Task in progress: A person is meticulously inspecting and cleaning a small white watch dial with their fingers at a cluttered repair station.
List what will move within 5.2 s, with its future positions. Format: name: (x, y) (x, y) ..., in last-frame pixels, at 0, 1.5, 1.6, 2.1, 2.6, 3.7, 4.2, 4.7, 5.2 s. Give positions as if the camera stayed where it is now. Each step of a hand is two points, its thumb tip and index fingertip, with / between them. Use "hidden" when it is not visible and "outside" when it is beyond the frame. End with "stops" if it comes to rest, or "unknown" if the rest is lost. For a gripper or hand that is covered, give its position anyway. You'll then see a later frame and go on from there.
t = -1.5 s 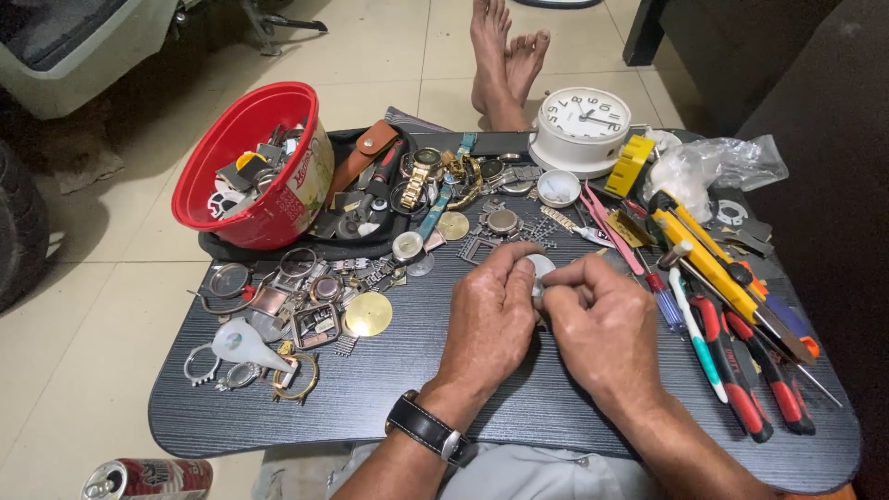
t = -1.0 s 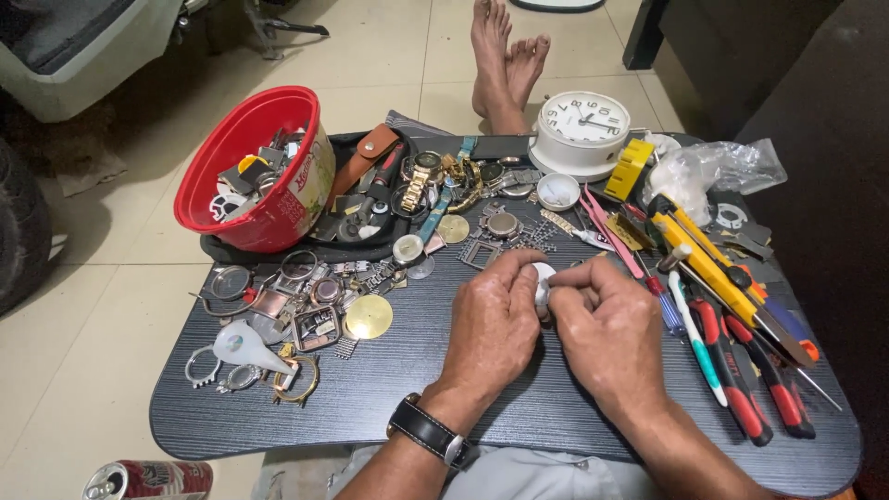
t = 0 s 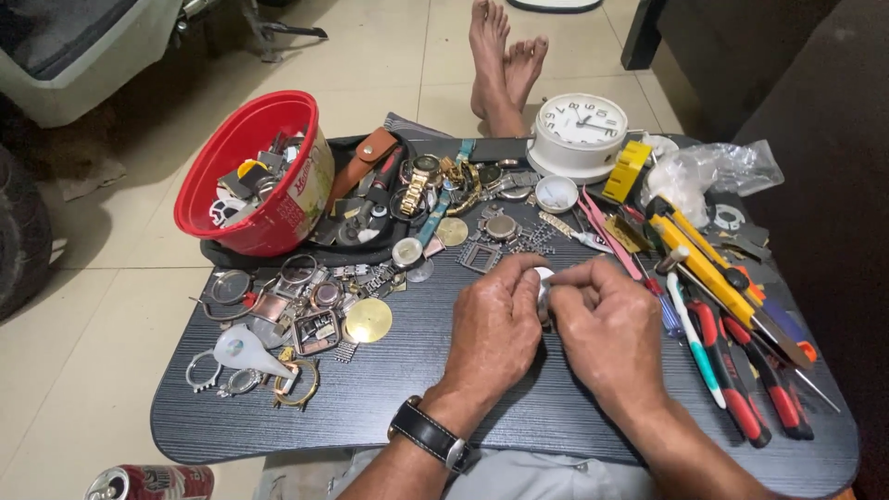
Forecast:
small round white watch dial: (540, 283) (542, 282) (544, 282) (544, 284) (544, 283) (536, 278) (535, 278) (534, 278) (527, 268)
left hand: (533, 275)/(548, 265) (528, 274)/(546, 257) (535, 279)/(548, 261) (534, 279)/(551, 262) (532, 277)/(549, 263) (532, 273)/(537, 266) (524, 272)/(540, 261) (520, 266)/(536, 257) (517, 263)/(529, 235)
right hand: (565, 293)/(551, 291) (576, 293)/(562, 277) (575, 300)/(558, 296) (580, 292)/(561, 286) (575, 302)/(555, 295) (565, 296)/(556, 276) (567, 297)/(553, 296) (565, 290)/(553, 275) (586, 279)/(576, 264)

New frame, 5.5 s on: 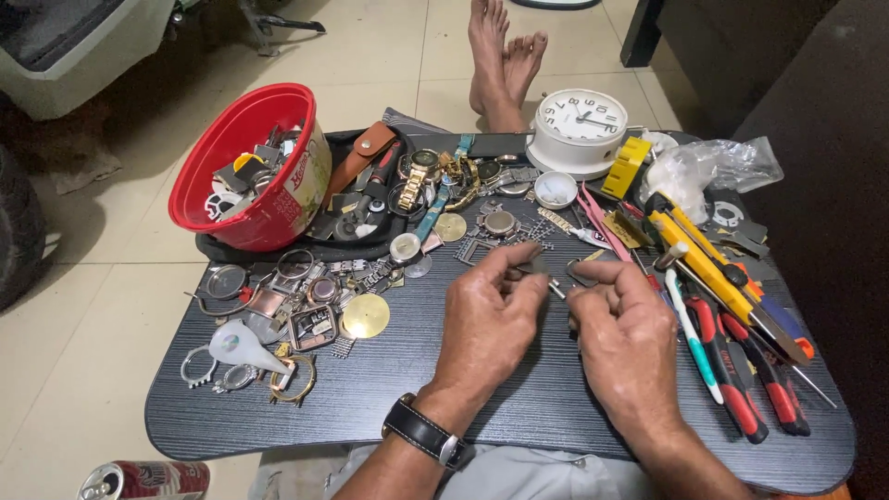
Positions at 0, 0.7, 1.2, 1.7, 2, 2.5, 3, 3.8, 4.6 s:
left hand: (541, 276)/(542, 248) (529, 260)/(533, 280) (523, 268)/(533, 261) (523, 266)/(536, 264) (522, 264)/(535, 261) (524, 267)/(538, 265) (527, 266)/(542, 261) stops
right hand: (580, 292)/(573, 273) (565, 298)/(561, 288) (561, 298)/(554, 294) (561, 296)/(552, 296) (560, 299)/(551, 297) (562, 295)/(553, 296) (568, 290)/(560, 291) (565, 290)/(556, 290) (556, 295)/(547, 295)

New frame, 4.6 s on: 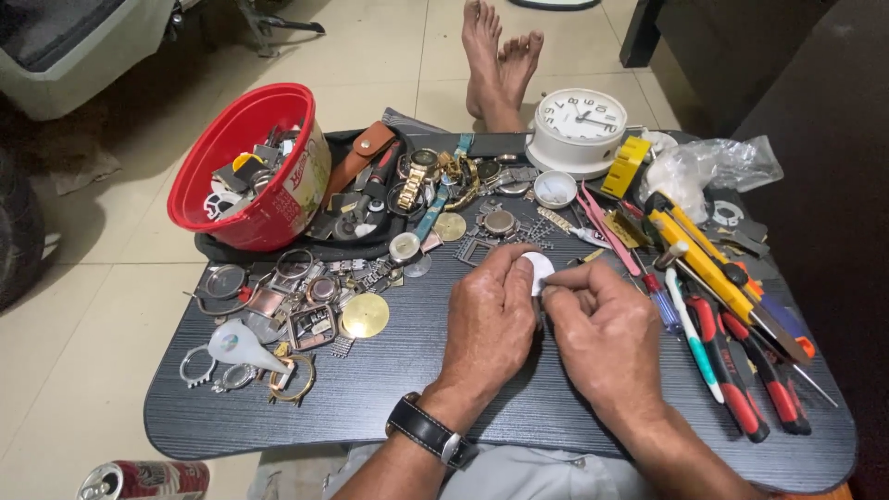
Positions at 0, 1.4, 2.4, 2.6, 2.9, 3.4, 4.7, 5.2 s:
left hand: (524, 263)/(540, 254) (518, 259)/(527, 258) (514, 247)/(529, 252) (510, 243)/(526, 243) (514, 249)/(531, 250) (512, 247)/(527, 247) stops
right hand: (555, 293)/(547, 293) (554, 299)/(544, 298) (558, 279)/(546, 275) (561, 280)/(549, 268) (561, 282)/(547, 277) (561, 282)/(551, 277) (552, 287)/(539, 286) (552, 290)/(540, 287)

